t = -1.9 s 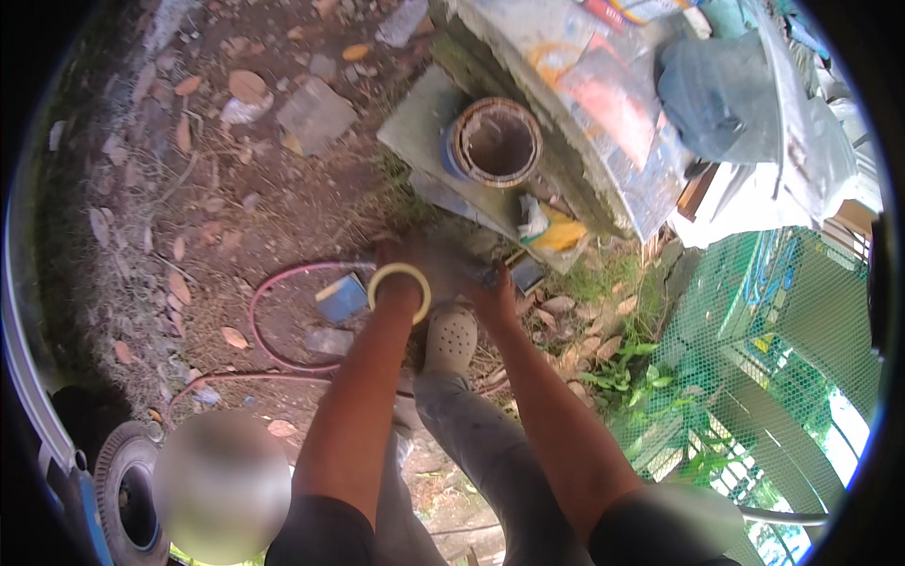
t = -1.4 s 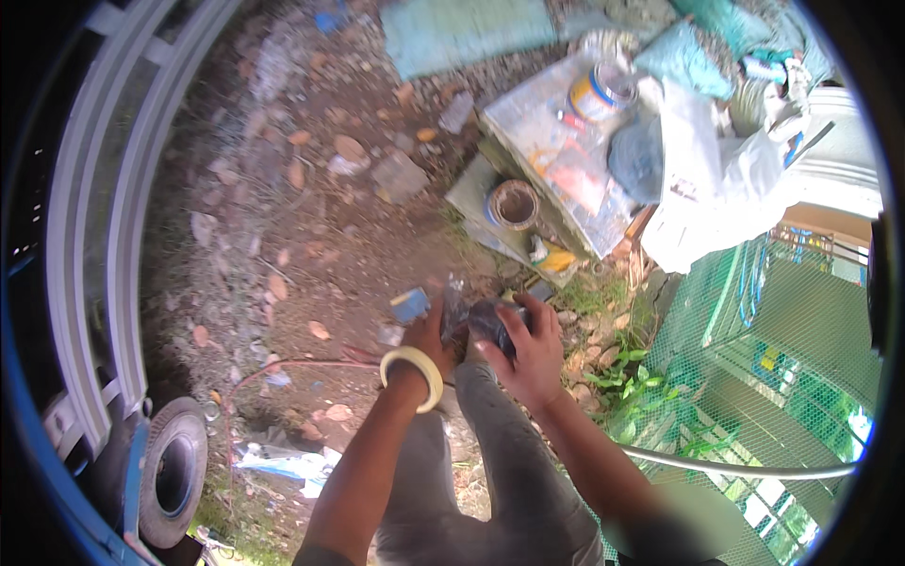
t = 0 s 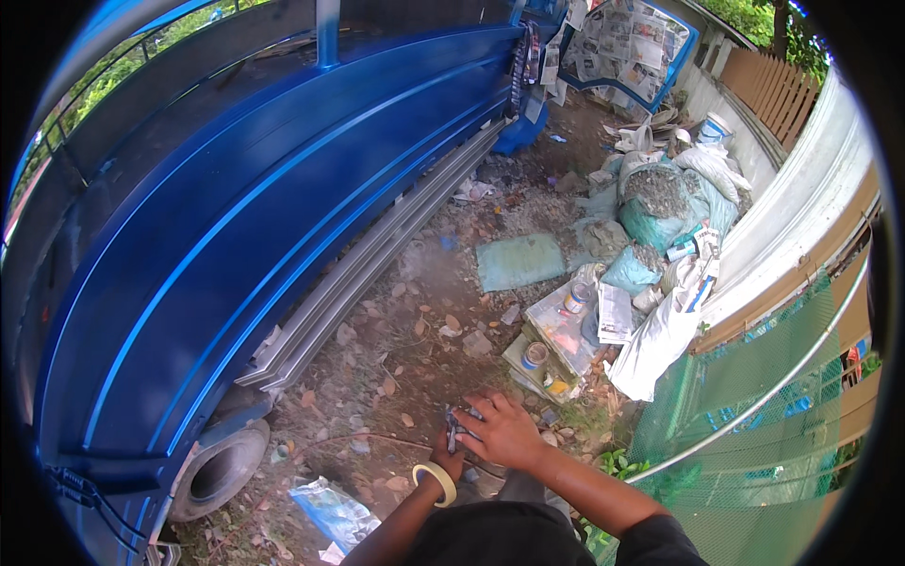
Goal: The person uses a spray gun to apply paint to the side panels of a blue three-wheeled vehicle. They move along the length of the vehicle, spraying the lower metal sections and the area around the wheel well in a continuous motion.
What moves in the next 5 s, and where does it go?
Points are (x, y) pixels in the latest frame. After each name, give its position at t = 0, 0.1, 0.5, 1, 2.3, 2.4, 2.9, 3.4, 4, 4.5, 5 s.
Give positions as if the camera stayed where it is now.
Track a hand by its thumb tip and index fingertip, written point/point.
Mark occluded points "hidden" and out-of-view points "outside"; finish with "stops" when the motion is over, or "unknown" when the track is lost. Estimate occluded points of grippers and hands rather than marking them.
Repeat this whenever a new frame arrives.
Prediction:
metal spray gun with paint cup: (455, 422) (456, 430) (448, 425) (485, 332) (502, 173) (486, 176) (475, 172) (461, 181) (453, 187) (460, 183) (463, 177)
red air hose: (371, 436) (377, 437) (376, 439) (368, 423) (417, 367) (417, 357) (428, 355) (449, 358) (449, 363) (456, 352) (462, 355)
left hand: (459, 452)/(449, 423) (460, 455)/(448, 426) (452, 446)/(431, 423) (478, 364)/(466, 358) (454, 276)/(456, 281) (462, 244)/(467, 254) (460, 237)/(462, 243) (433, 253)/(432, 254) (424, 257)/(425, 260) (435, 251)/(436, 256) (440, 257)/(435, 264)
right hand: (462, 439)/(461, 415) (460, 441)/(461, 420) (462, 420)/(467, 389) (463, 404)/(472, 362) (478, 207)/(482, 215) (465, 210)/(468, 220) (453, 203)/(457, 215) (432, 213)/(436, 223) (425, 216)/(430, 226) (434, 213)/(441, 220) (438, 206)/(443, 215)

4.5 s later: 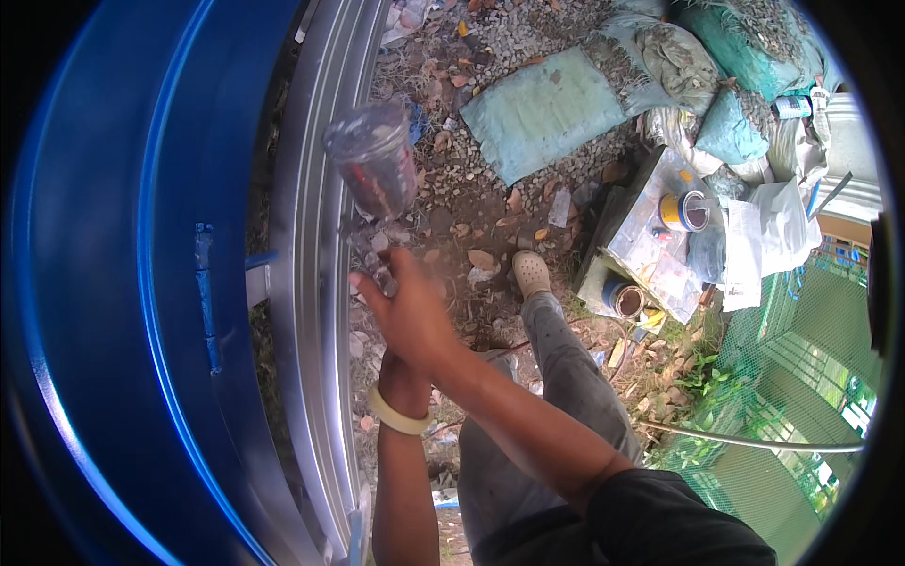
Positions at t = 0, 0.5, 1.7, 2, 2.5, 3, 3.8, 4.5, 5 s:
metal spray gun with paint cup: (378, 222) (372, 198) (380, 190) (394, 61) outside outside outside outside outside
red air hose: (512, 350) (524, 340) (540, 308) (446, 313) (487, 31) outside outside outside outside
left hand: (418, 335)/(423, 316) (441, 360)/(430, 336) (562, 400)/(550, 366) (629, 339)/(605, 299) (630, 240)/(608, 226) (615, 209)/(602, 202) (609, 173)/(595, 168) (613, 176)/(598, 171) (615, 187)/(599, 184)
right hand: (356, 278)/(384, 258) (352, 247)/(382, 238) (369, 238)/(394, 235) (379, 90)/(403, 98) outside outside outside outside outside

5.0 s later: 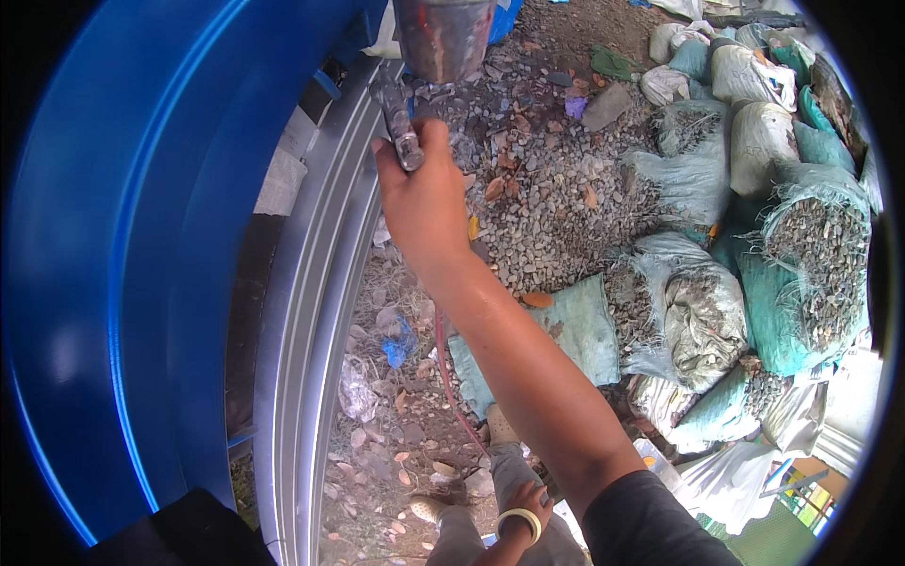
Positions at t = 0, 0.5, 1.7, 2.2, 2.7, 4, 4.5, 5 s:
metal spray gun with paint cup: (410, 88) (383, 82) (441, 152) (430, 156) (366, 223) (328, 482) (297, 454) (288, 432)
red air hose: (447, 379) (445, 384) (476, 400) (489, 403) (463, 462) hidden (359, 550) hidden
left hand: (549, 503)/(541, 489) (547, 495)/(539, 482) (548, 508)/(540, 494) (548, 507)/(540, 494) (537, 520)/(528, 508) (367, 540)/(376, 514) (346, 524)/(357, 496) (395, 550)/(402, 533)
right hand: (381, 146)/(410, 137) (359, 142)/(390, 131) (406, 185)/(414, 199) (394, 204)/(421, 195) (348, 284)/(387, 266) (302, 520)/(335, 480) (277, 488)/(308, 462) (270, 462)/(311, 442)

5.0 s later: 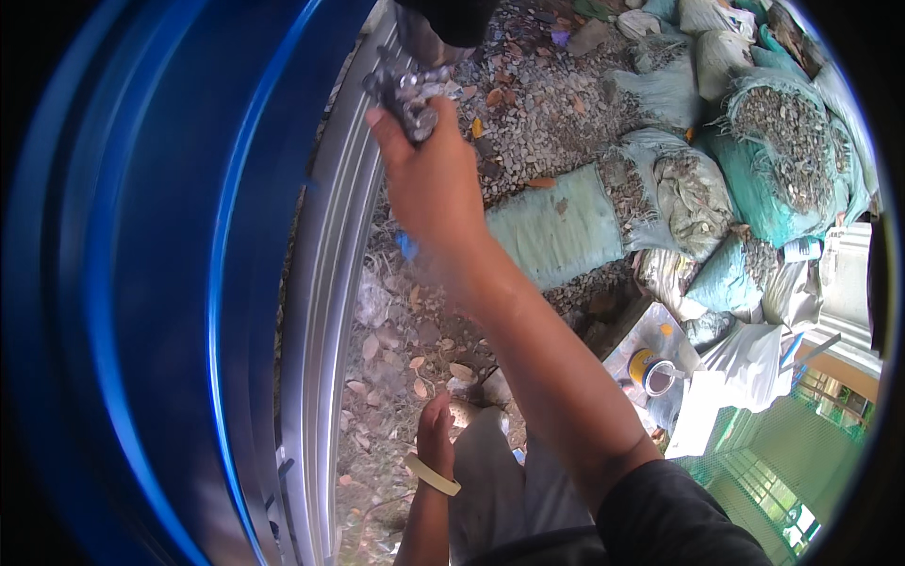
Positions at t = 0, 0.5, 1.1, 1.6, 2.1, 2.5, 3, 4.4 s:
metal spray gun with paint cup: (409, 82) (384, 319) (348, 377) (348, 454) (344, 493) (377, 440) (372, 468) (454, 224)
red air hose: hidden hidden hidden (413, 543) (455, 528) hidden hidden (475, 358)
left hand: (440, 407)/(442, 396) (453, 481)/(447, 467) (459, 527)/(442, 509) (399, 515)/(408, 495) (406, 555)/(411, 521) (422, 504)/(429, 470) (425, 503)/(431, 479) (479, 423)/(474, 414)
right hand: (378, 116)/(409, 125) (355, 382)/(383, 358) (325, 427)/(366, 395) (337, 497)/(368, 469) (345, 537)/(373, 507) (363, 484)/(396, 452) (374, 509)/(396, 482) (442, 254)/(454, 250)

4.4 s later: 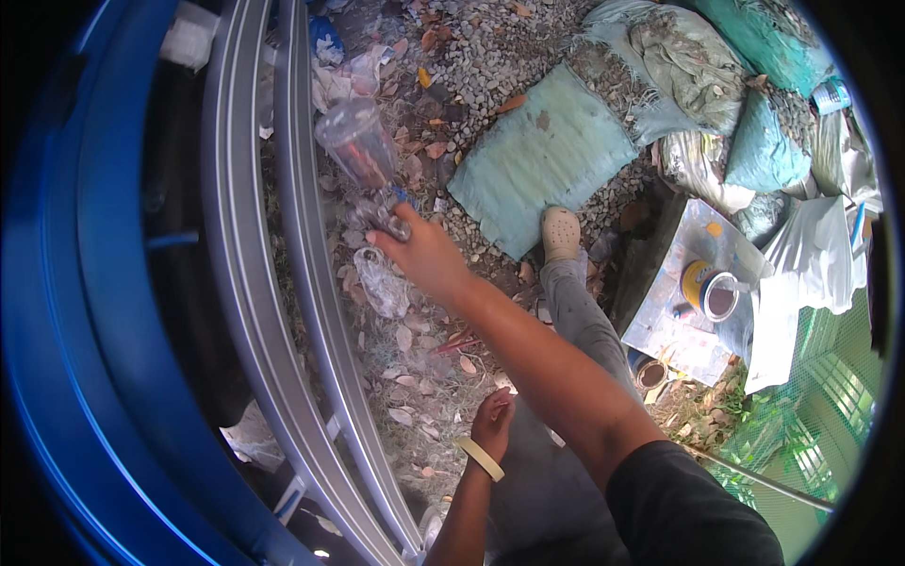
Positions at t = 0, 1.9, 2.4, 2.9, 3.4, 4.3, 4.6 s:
metal spray gun with paint cup: (375, 195) outside outside outside outside outside outside
red air hose: (455, 344) outside outside outside outside outside outside
left hand: (510, 404)/(506, 393) (566, 87)/(556, 85) (500, 7)/(492, 9) (436, 62)/(421, 63) (382, 96)/(361, 96) (398, 92)/(372, 92) (399, 86)/(374, 90)
right hand: (369, 236)/(392, 223) outside outside outside outside outside outside

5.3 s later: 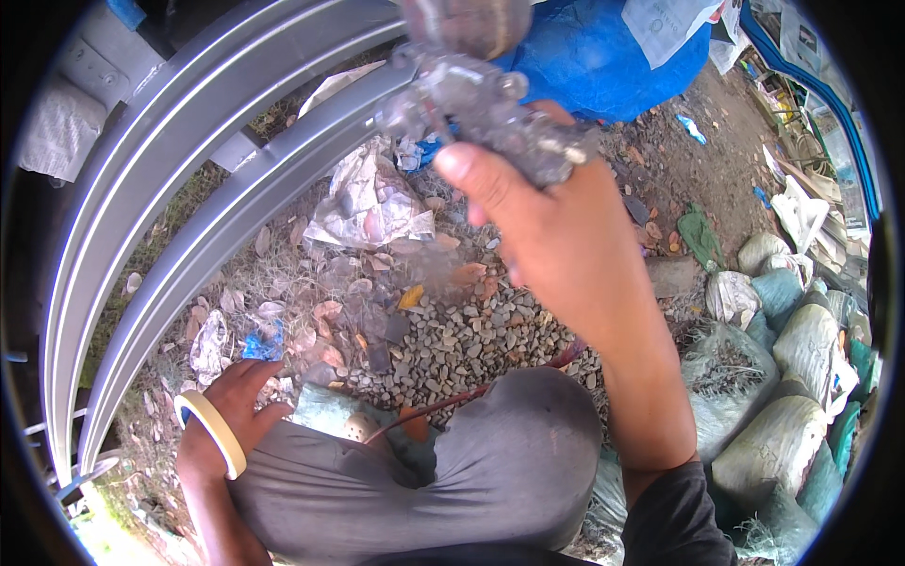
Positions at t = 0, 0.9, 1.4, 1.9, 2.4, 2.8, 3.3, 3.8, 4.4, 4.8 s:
metal spray gun with paint cup: (474, 96) (570, 107) (566, 102) (534, 108) (477, 173) (455, 189) (384, 172) (358, 121) (483, 130) (497, 116)
red air hose: (460, 398) (550, 339) (535, 321) (514, 321) (468, 352) (439, 365) (459, 328) (471, 304) (472, 346) (487, 363)
left hand: (280, 409)/(274, 367) (210, 413)/(211, 385) (213, 414)/(216, 384) (212, 415)/(214, 389) (210, 424)/(209, 404) (216, 442)/(211, 416) (215, 450)/(211, 425) (216, 448)/(212, 421) (218, 447)/(213, 419) (224, 433)/(221, 405)
right hand: (449, 156)/(466, 136) (565, 142)/(567, 142) (545, 130)/(555, 124) (521, 137)/(533, 128) (472, 218)/(478, 200) (451, 245)/(456, 213) (425, 245)/(417, 185) (402, 191)/(408, 130) (472, 217)/(476, 172) (484, 200)/(497, 169)

